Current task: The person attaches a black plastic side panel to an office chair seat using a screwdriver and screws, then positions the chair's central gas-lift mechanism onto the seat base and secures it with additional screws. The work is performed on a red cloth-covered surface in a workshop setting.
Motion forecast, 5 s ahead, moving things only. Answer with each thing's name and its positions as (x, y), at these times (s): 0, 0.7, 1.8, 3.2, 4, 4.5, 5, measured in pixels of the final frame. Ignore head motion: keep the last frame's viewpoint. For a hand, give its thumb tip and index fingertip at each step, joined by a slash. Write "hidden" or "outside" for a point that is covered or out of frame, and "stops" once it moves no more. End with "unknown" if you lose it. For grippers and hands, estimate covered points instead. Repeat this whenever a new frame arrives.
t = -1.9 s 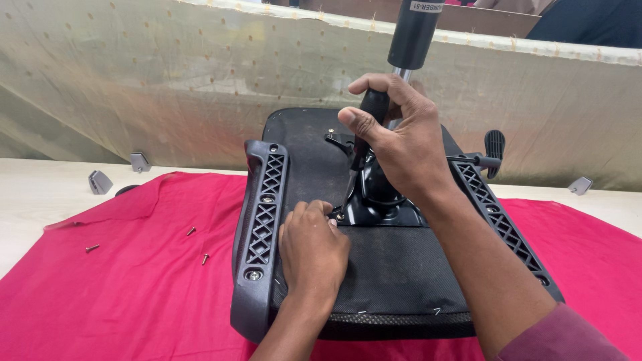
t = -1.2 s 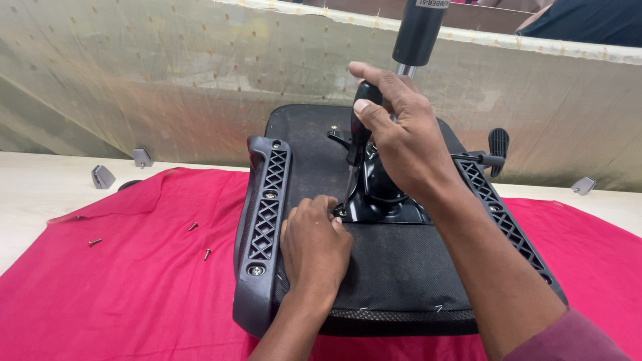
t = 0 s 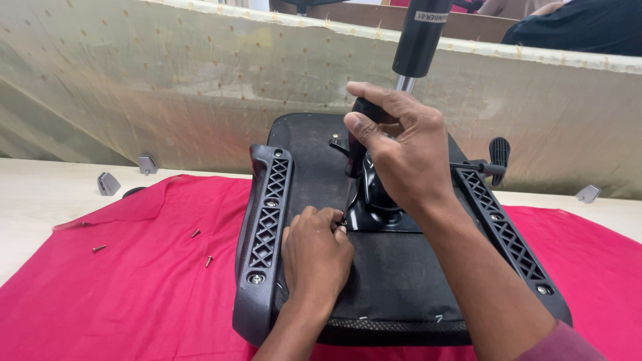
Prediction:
left hand: (340, 229)/(339, 217) (340, 231)/(338, 212) (337, 232)/(335, 219) (341, 220)/(337, 218) (351, 212)/(340, 216) (345, 216)/(338, 214) (346, 219)/(337, 211)
right hand: (348, 118)/(350, 84) (361, 109)/(351, 82) (363, 120)/(354, 86) (348, 122)/(340, 92) (346, 117)/(354, 101) (339, 128)/(333, 101) (345, 122)/(350, 104)

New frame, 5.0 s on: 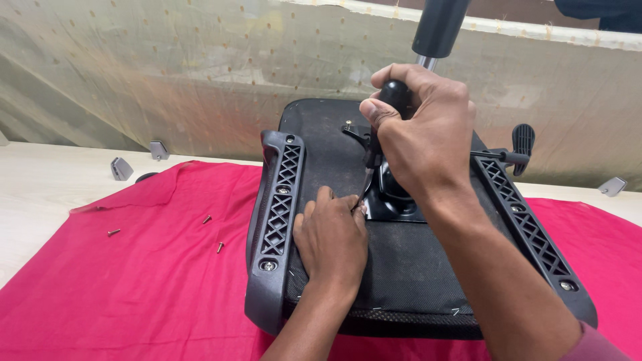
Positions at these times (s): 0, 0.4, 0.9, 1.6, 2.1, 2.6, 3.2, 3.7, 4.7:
black-handled screwdriver: (374, 146) (370, 145) (379, 141) (383, 154) (531, 149) (550, 155) (537, 154) (535, 142) (541, 141)
left hand: (362, 208)/(353, 199) (358, 205)/(351, 201) (361, 206)/(353, 201) (363, 211)/(350, 205) (438, 240)/(418, 202) (467, 217)/(453, 213) (468, 218)/(454, 211) (474, 216)/(457, 204) (481, 214)/(460, 207)
right hand: (367, 104)/(373, 85) (360, 99)/(362, 87) (373, 117)/(366, 89) (383, 128)/(412, 68) (540, 112)/(585, 85) (557, 123)/(603, 87) (540, 127)/(579, 78) (542, 117)/(553, 69) (563, 105)/(563, 62)

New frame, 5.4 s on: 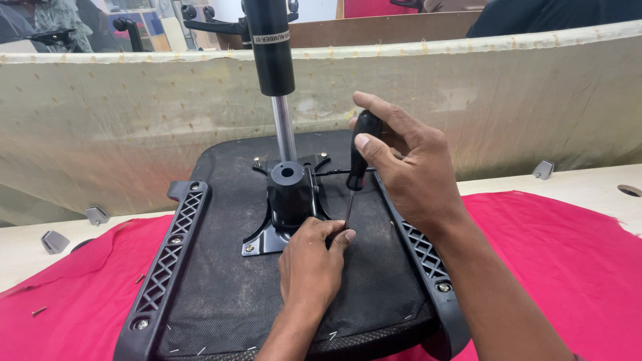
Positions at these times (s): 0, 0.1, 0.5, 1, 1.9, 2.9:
black-handled screwdriver: (358, 168) (358, 173) (351, 171) (346, 176) (350, 169) (352, 171)
right hand: (360, 138)/(356, 100) (346, 148)/(349, 112) (347, 146)/(346, 106) (336, 151)/(335, 120) (350, 136)/(349, 104) (343, 142)/(348, 105)

